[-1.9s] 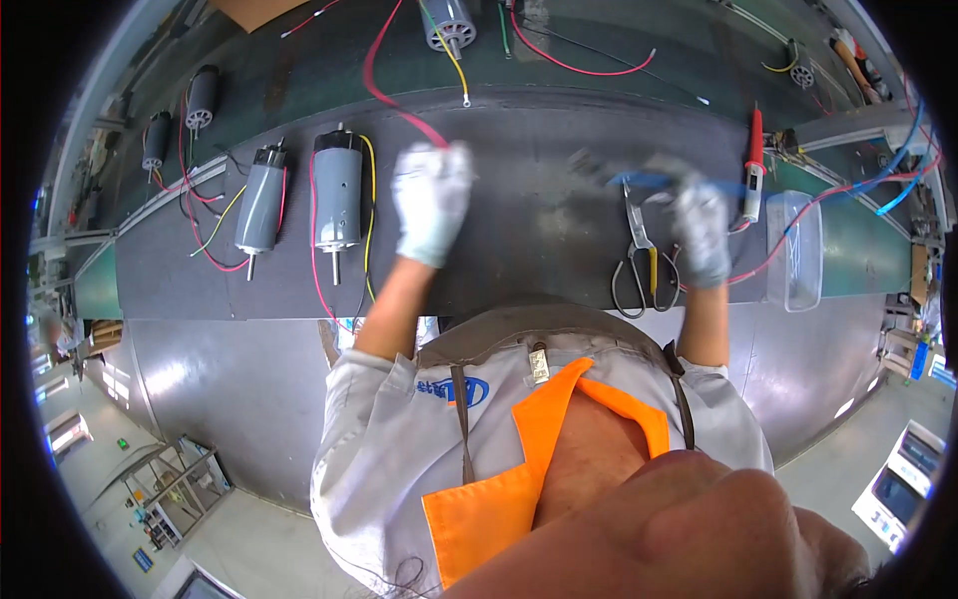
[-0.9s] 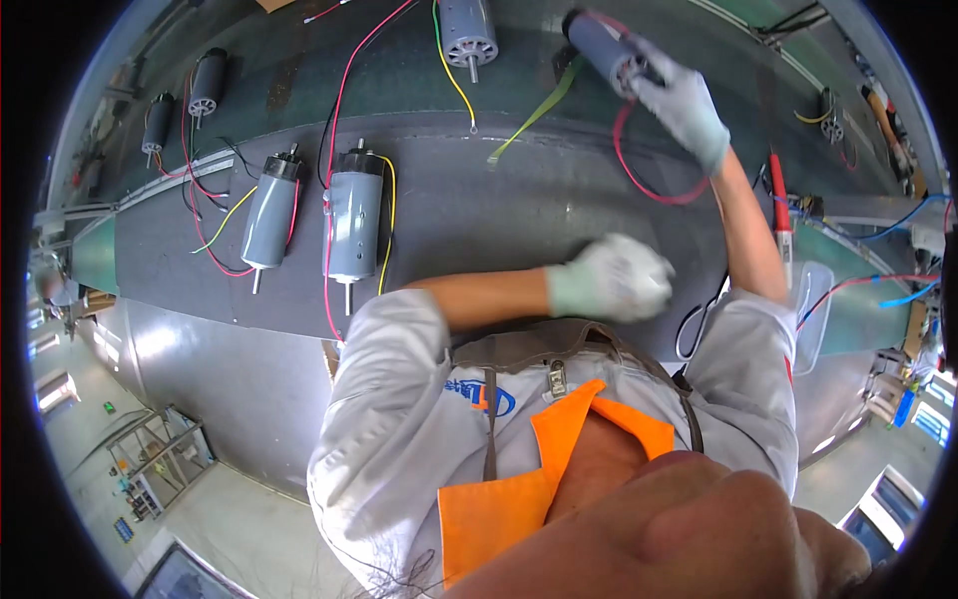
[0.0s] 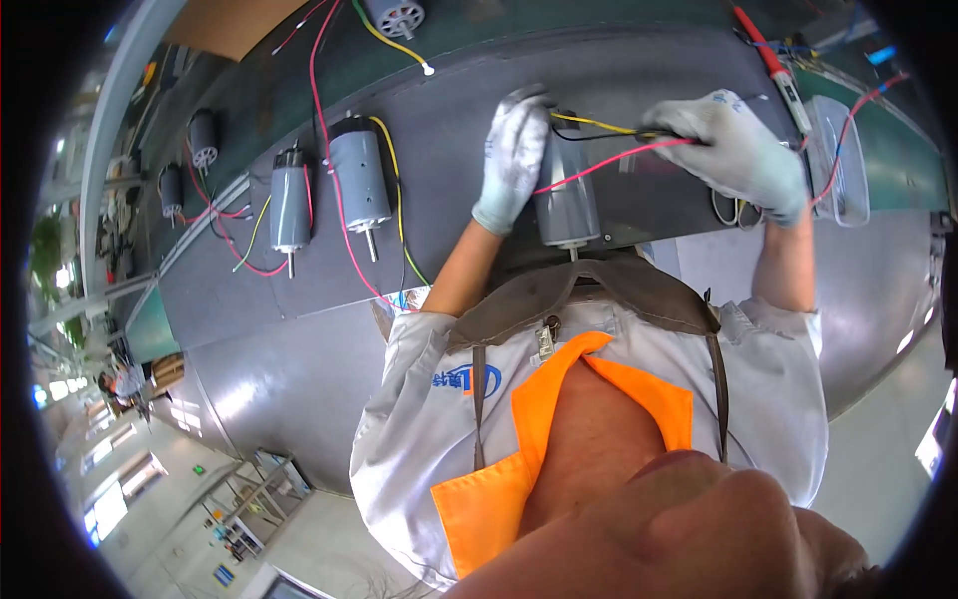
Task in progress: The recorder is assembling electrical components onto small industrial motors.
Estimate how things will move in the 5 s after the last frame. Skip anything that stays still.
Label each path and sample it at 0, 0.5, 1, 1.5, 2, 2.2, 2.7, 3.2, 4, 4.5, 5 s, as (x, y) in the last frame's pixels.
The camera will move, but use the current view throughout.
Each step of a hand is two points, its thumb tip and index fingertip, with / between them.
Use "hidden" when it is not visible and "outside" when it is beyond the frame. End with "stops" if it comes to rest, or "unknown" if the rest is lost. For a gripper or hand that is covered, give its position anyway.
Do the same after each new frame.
grey cylindrical motor with wires: (566, 187) (566, 173) (571, 183) (554, 183) (557, 185) (563, 182) (560, 184) (568, 185) (573, 186) (582, 197) (598, 191)
white zip tie: hidden hidden hidden (834, 154) (858, 153) (801, 158) (556, 153) (586, 101) (610, 104) (625, 114) (629, 118)
left hand: (538, 120)/(540, 102) (576, 116)/(548, 140) (562, 123)/(542, 129) (548, 122)/(524, 132) (558, 124)/(520, 140) (556, 124)/(524, 144) (541, 115)/(543, 140) (567, 121)/(569, 121) (583, 118)/(586, 113) (602, 125)/(606, 117) (602, 141)/(604, 127)
right hand: (653, 146)/(650, 129) (454, 306)/(436, 270) (830, 143)/(828, 134) (847, 143)/(848, 138) (879, 146)/(880, 142) (848, 129)/(839, 115) (589, 167)/(582, 144) (607, 102)/(598, 75) (634, 105)/(620, 78) (620, 123)/(599, 106) (653, 97)/(651, 92)

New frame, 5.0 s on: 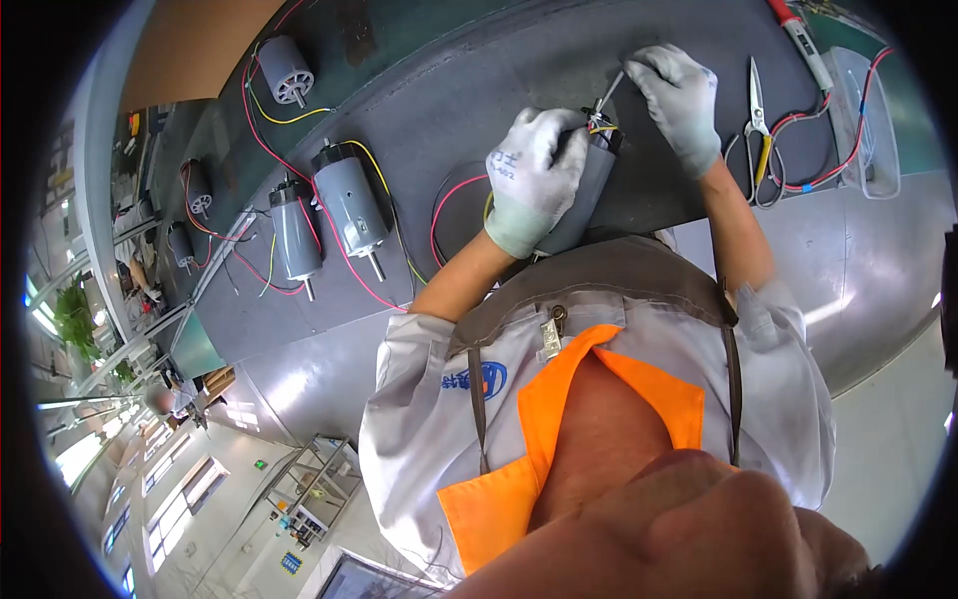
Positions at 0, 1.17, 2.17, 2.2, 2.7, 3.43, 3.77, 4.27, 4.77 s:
grey cylindrical motor with wires: (581, 187) (564, 194) (555, 198) stops
scissors with a yellow-wrapped handle: (757, 130) (753, 161) (677, 158) stops
red and white test probe: (798, 33) (798, 33) (798, 33) (798, 33) (798, 33) (798, 33) (798, 33) (798, 33) (763, 2)
blue test cable with black clips: hidden hidden hidden hidden hidden (687, 169) (725, 189) (705, 156) (643, 138)
white zip tie: (609, 93) (632, 75) hidden hidden hidden hidden hidden hidden hidden
left hand: (577, 132)/(575, 117) (618, 116)/(613, 107) (493, 252)/(498, 173) (516, 247)/(512, 165) (444, 0)/outside (575, 159)/(595, 151) (608, 107)/(628, 110) (610, 106)/(634, 98) (556, 102)/(576, 88)
right hand: (632, 64)/(630, 59) (749, 222)/(763, 174) (700, 157)/(708, 126) (678, 171)/(683, 150) (620, 5)/outside (627, 176)/(610, 150) (667, 177)/(651, 105) (656, 150)/(643, 82) (777, 24)/(784, 6)

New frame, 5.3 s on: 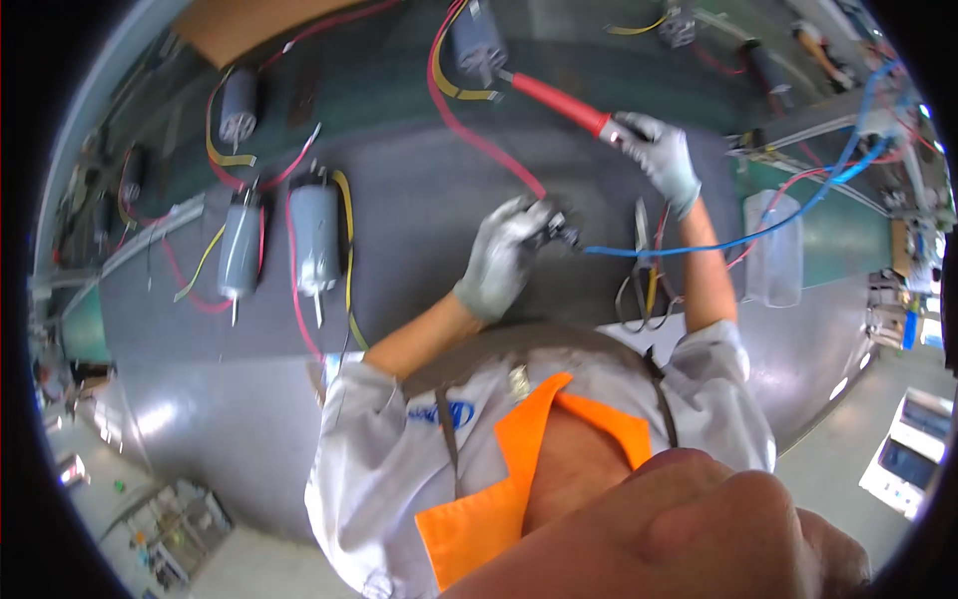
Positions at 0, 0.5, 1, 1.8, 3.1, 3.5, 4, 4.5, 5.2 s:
grey cylindrical motor with wires: (314, 235) (314, 235) (314, 235) (317, 210) (498, 237) (496, 242) (484, 229) (493, 228) (489, 210)
red and white test probe: (594, 121) (719, 166) stops
blue test cable with black clips: (605, 250) (587, 266) hidden hidden hidden (746, 159) stops
left hand: (536, 210)/(556, 206) (521, 186)/(531, 197) (257, 218)/(248, 201) (327, 212)/(281, 199) (495, 222)/(468, 185) (503, 222)/(481, 191) (476, 194)/(478, 192) (501, 197)/(503, 194) (543, 144)/(525, 165)
right hand: (627, 146)/(624, 119) (628, 294)/(607, 261) outside/(798, 588) (580, 144)/(497, 54) (677, 237)/(718, 120) (543, 238)/(558, 196) (481, 247)/(473, 223) (503, 251)/(488, 224) (422, 232)/(422, 232)

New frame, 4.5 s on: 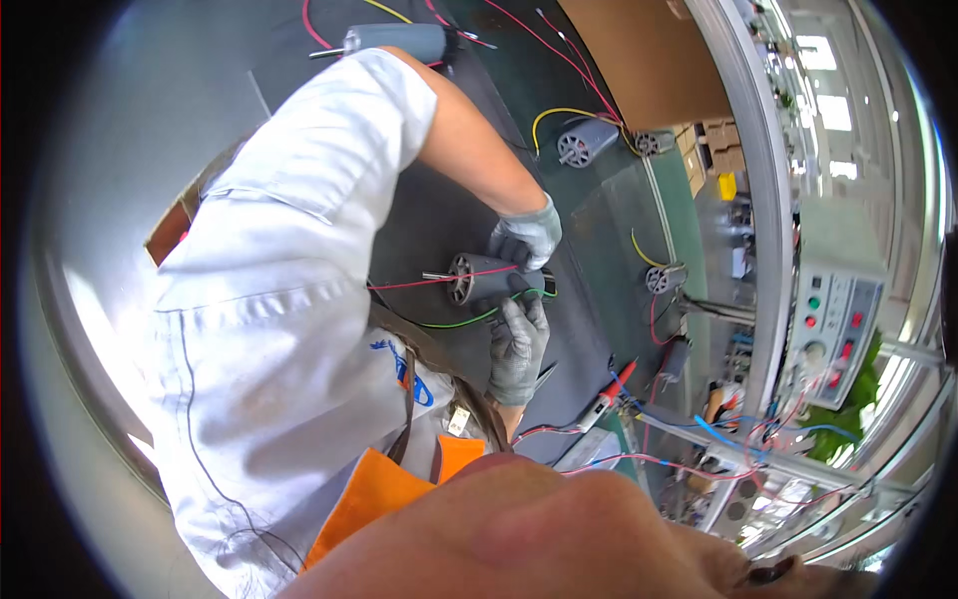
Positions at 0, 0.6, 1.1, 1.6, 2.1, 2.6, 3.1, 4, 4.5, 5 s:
grey cylindrical motor with wires: (497, 280) (512, 271) (499, 271) (460, 302) (462, 290) (473, 298) (456, 293) (464, 306) (473, 308) (473, 317)
white zip tie: hidden hidden hidden hidden (594, 466) (505, 284) (497, 280) (534, 288) (501, 294) (541, 308)
left hand: (515, 272)/(515, 271) (576, 283)/(543, 275) (539, 257)/(524, 242) (498, 286)/(483, 273) (502, 265)/(459, 257) (530, 266)/(481, 267) (507, 238)/(493, 229) (518, 278)/(514, 273) (514, 266)/(505, 269) (526, 301)/(523, 297)
right hand: (511, 304)/(515, 280) (485, 231)/(479, 229) (609, 457)/(605, 450) (607, 460)/(609, 458) (633, 470)/(640, 472) (497, 294)/(514, 285) (500, 301)/(510, 292) (546, 308)/(550, 294) (480, 338)/(496, 334) (552, 327)/(561, 314)

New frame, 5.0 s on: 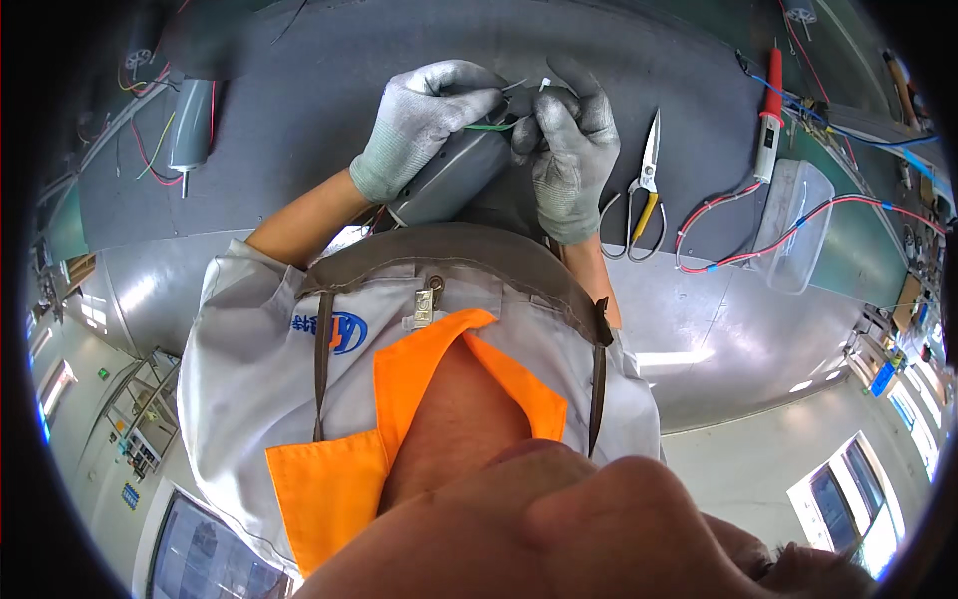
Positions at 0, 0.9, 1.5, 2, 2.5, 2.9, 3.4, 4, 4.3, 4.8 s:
grey cylindrical motor with wires: (454, 174) (475, 181) (468, 189) (472, 194) (452, 187) (450, 188) outside stops
scissors with a yellow-wrapped handle: (645, 183) (645, 183) (645, 183) (645, 183) (639, 205) (561, 180) (616, 182) stops
blue test cable with black clips: (783, 94) (783, 94) (783, 94) (783, 94) (783, 94) (783, 94) (783, 94) (783, 94) (808, 109) (586, 193)
white zip tie: (522, 85) (535, 117) (533, 123) (555, 122) (546, 79) (543, 82) hidden hidden hidden hidden
left hand: (494, 97)/(499, 91) (501, 119)/(508, 98) (496, 133)/(503, 119) (478, 153)/(501, 124) (543, 69)/(543, 79) (525, 38)/(549, 49) (353, 183)/(371, 121) outside (374, 139)/(397, 127) (444, 83)/(472, 87)
right hand: (550, 98)/(556, 68) (575, 121)/(575, 123) (592, 94)/(569, 85) (602, 78)/(604, 73) (626, 248)/(662, 212) (557, 222)/(585, 162) (559, 198)/(562, 183) (609, 32)/(615, 15) (802, 115)/(808, 109) (512, 166)/(504, 105)

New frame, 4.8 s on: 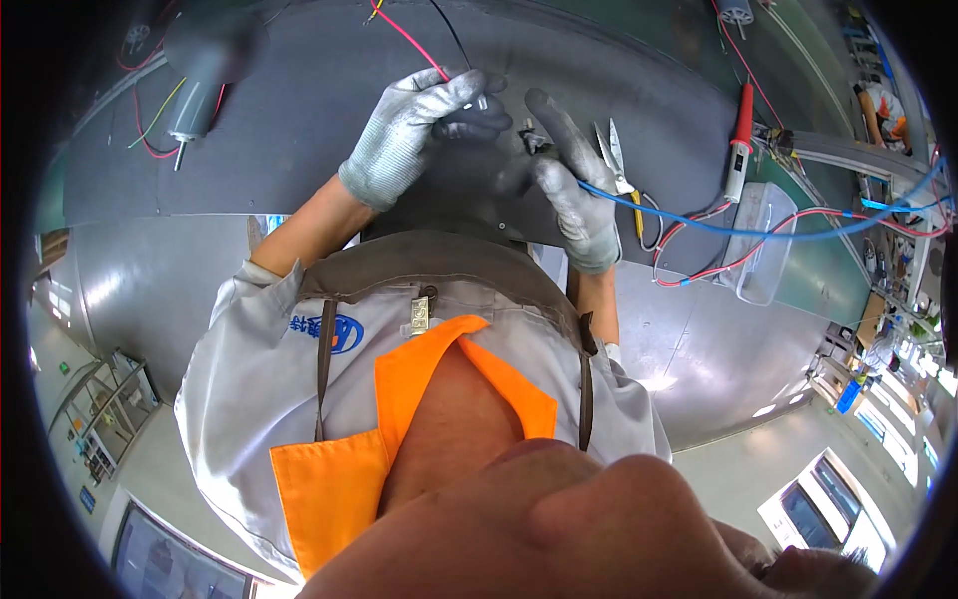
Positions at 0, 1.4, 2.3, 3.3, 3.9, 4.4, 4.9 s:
grey cylindrical motor with wires: hidden hidden hidden outside (493, 124) (468, 117) (461, 127)
red and white test probe: (741, 142) (602, 21) (695, 84) stops
blue test cable with black clips: (596, 190) (537, 137) (579, 111) (778, 158) stops
left hand: (471, 84)/(491, 94) (451, 81)/(474, 87) (397, 52)/(408, 50) outside (476, 101)/(505, 38) (499, 46)/(460, 77) (468, 65)/(466, 60)
right hand: (530, 163)/(523, 111) (626, 46)/(628, 28) (587, 124)/(568, 75) (570, 15)/outside (566, 160)/(581, 122) (268, 237)/(260, 222) (772, 234)/(773, 239)

